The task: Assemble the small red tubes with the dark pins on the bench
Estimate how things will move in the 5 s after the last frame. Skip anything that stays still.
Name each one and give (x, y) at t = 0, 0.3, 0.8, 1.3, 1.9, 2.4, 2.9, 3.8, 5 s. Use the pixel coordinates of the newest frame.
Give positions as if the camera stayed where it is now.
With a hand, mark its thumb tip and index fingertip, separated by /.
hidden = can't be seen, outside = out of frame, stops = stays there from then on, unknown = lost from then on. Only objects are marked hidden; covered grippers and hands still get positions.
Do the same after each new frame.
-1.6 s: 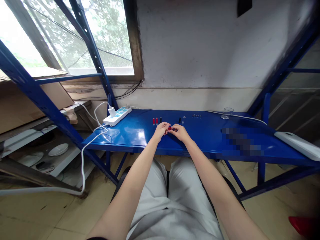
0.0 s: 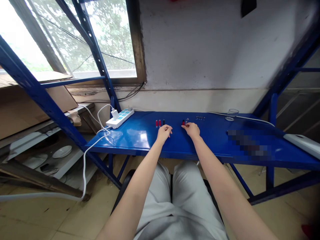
small black tube: (164, 122) (164, 122) (164, 122) (164, 122) (164, 122) (164, 122) (168, 123) (177, 125) (176, 126)
left hand: (171, 128)/(172, 129) (171, 128)/(172, 130) (171, 128)/(172, 130) (171, 128)/(172, 130) (175, 131)/(175, 133) (166, 129)/(162, 118) (166, 124)/(164, 119) (176, 126)/(177, 124) (174, 125)/(176, 125)

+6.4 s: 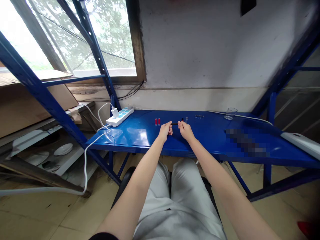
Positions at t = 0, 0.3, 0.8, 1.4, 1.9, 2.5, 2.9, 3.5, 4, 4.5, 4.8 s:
right hand: (179, 122)/(180, 129) (180, 122)/(181, 128) (178, 122)/(179, 129) (178, 122)/(179, 129) (179, 122)/(180, 128) (178, 122)/(180, 129) (180, 122)/(181, 129) (180, 122)/(181, 128) (180, 122)/(179, 125) (174, 127)/(175, 128) (174, 128)/(175, 130)

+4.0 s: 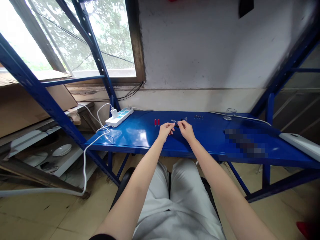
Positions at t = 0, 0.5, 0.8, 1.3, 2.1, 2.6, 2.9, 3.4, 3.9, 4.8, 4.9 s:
small black tube: (176, 123) (174, 126) (175, 126) (183, 125) stops
small clear cap: (173, 121) (175, 122) (176, 124) hidden hidden (187, 127) (188, 127) (185, 124) stops
right hand: (179, 123)/(178, 126) (174, 128)/(174, 128) (173, 129)/(174, 130) (182, 127)/(183, 129) (181, 128)/(182, 129) (182, 127)/(183, 129) (187, 127)/(186, 127) (184, 127)/(185, 129) (184, 127)/(185, 129) (188, 128)/(188, 127) (188, 127)/(189, 126)

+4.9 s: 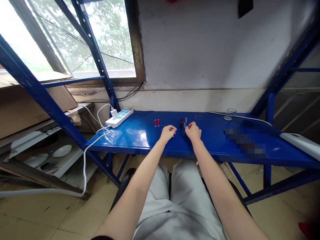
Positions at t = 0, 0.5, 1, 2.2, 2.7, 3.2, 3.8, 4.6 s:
small red tube: (158, 123) (158, 123) hidden hidden (168, 121) (170, 124) stops
left hand: (176, 129)/(176, 131) (178, 135)/(180, 136) (165, 118)/(165, 118) (163, 122)/(163, 124) (166, 120)/(168, 119) (169, 124)/(170, 123) stops
right hand: (188, 127)/(189, 127) (185, 124)/(186, 124) (183, 124)/(183, 125) (182, 125)/(182, 126) (180, 125)/(180, 126) (175, 126)/(175, 123) (176, 125)/(176, 127) (175, 127)/(173, 125)

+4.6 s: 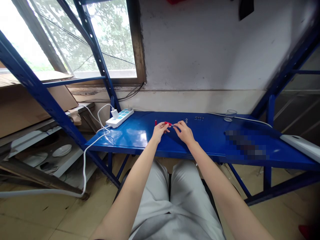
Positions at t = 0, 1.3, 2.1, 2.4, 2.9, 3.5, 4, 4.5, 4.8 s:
small red tube: (169, 124) (181, 127) stops
small red tube: (155, 123) (155, 123) (155, 123) (158, 124) (162, 124) (167, 124) (171, 127) stops
left hand: (169, 124)/(169, 124) (183, 129)/(181, 130) (180, 128)/(178, 127) (165, 115)/(165, 114) (158, 122)/(157, 123) (165, 121)/(168, 122) (169, 124)/(172, 126) (166, 122)/(168, 125) (170, 124)/(171, 126)
right hand: (175, 127)/(173, 126) (186, 129)/(187, 130) (184, 130)/(186, 131) (184, 126)/(189, 128) (189, 121)/(191, 125) (179, 127)/(180, 130) (175, 128)/(175, 131) (174, 129)/(174, 128) (174, 130)/(172, 128)

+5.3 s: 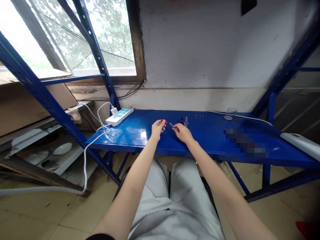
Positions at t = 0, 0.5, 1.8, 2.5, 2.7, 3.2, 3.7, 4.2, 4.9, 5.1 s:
small red tube: (166, 123) (167, 127) (167, 126) (169, 124) (171, 123) (172, 125) (173, 127) (170, 124) (155, 120) (153, 121)
left hand: (165, 120)/(166, 122) (171, 128)/(170, 128) (168, 127)/(170, 125) (168, 123)/(167, 122) (168, 122)/(168, 122) (170, 124)/(170, 123) (172, 126)/(172, 125) (172, 126)/(172, 128) (157, 123)/(155, 125) (155, 125)/(154, 126)

